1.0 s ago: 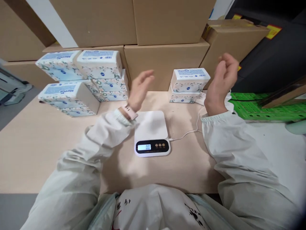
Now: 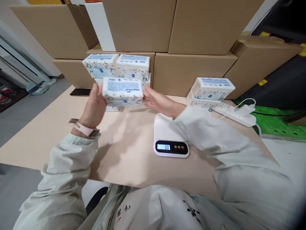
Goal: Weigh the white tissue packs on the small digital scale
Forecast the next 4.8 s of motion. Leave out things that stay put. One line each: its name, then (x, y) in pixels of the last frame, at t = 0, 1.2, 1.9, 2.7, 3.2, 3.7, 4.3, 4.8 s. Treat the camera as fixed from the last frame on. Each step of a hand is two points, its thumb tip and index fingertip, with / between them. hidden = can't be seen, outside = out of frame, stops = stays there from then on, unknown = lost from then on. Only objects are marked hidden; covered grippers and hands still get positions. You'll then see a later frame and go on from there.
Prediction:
white floral tissue pack: (123, 91) (174, 117) (176, 115) (227, 72) stops
white floral tissue pack: (112, 108) (112, 108) (112, 108) (112, 108) (125, 104) (138, 99) (172, 120) (172, 120)
left hand: (95, 78)/(118, 81) (135, 116)/(140, 113) (160, 115)/(165, 110) (189, 81)/(188, 73) unknown

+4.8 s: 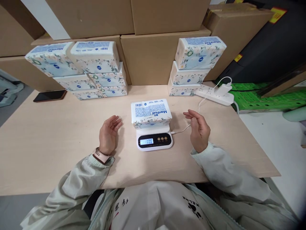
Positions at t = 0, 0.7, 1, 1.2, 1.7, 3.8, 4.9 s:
white floral tissue pack: (151, 113) (151, 113) (151, 113) (151, 113) (155, 111) (184, 103) (184, 103)
white floral tissue pack: (95, 57) (95, 57) (95, 57) (95, 57) (95, 57) (142, 97) (151, 113)
left hand: (109, 120)/(115, 117) (108, 120)/(116, 119) (107, 120)/(116, 119) (108, 120)/(116, 120) (130, 110)/(141, 109) (124, 105)/(125, 98) (120, 123)/(127, 122)
right hand: (193, 119)/(188, 111) (194, 119)/(186, 114) (194, 119)/(184, 115) (192, 119)/(183, 116) (167, 124)/(166, 109) (160, 105)/(152, 91) (181, 122)/(176, 121)

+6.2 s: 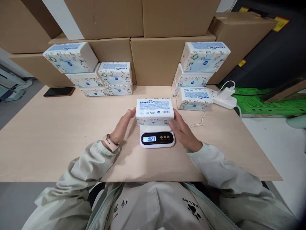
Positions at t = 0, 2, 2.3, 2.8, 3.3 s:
white floral tissue pack: (154, 111) (199, 91) stops
white floral tissue pack: (115, 73) (140, 85) (158, 112) (218, 71) (218, 71)
left hand: (131, 110)/(141, 108) (123, 94)/(123, 88) (140, 123)/(140, 114) (122, 120)/(122, 118) (122, 120)/(121, 118)
right hand: (168, 123)/(168, 109) (158, 94)/(152, 88) (172, 125)/(169, 111) (190, 122)/(187, 116) (188, 123)/(183, 121)

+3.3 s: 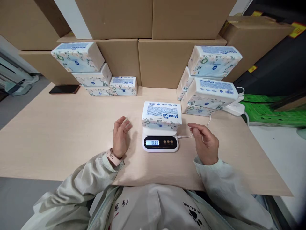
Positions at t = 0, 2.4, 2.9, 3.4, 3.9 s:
white floral tissue pack: (78, 57) (78, 57) (113, 69) (159, 115) (159, 115)
right hand: (194, 129)/(189, 126) (95, 36)/(99, 56) (138, 66)/(128, 65) (189, 129)/(185, 117) (201, 127)/(193, 121)

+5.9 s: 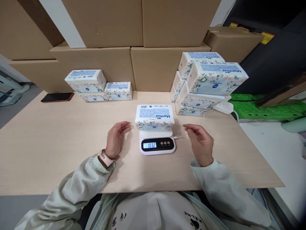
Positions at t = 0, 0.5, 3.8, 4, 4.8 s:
white floral tissue pack: (86, 81) (86, 81) (155, 111) (158, 116) (158, 116)
right hand: (188, 128)/(184, 127) (188, 128)/(184, 127) (176, 115)/(167, 107) (182, 124)/(177, 113) (189, 123)/(183, 121)

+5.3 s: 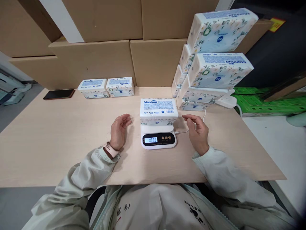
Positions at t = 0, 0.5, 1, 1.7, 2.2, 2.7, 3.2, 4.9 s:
white floral tissue pack: (159, 111) (159, 111) (159, 111) (158, 111) (195, 88) (246, 42) (247, 41) (237, 43)
white floral tissue pack: (120, 86) (120, 86) (120, 86) (120, 86) (120, 86) (120, 86) (120, 86) (128, 88)
left hand: (120, 117)/(127, 116) (121, 116)/(127, 116) (121, 117)/(127, 116) (124, 117)/(132, 114) (165, 119)/(171, 90) (221, 51)/(214, 35) (217, 61)/(212, 37) (115, 79)/(119, 84)
right hand: (188, 119)/(183, 117) (187, 119)/(183, 118) (186, 119)/(182, 118) (179, 122)/(178, 113) (194, 117)/(210, 95) (257, 45)/(272, 25) (253, 51)/(287, 28) (136, 76)/(134, 84)

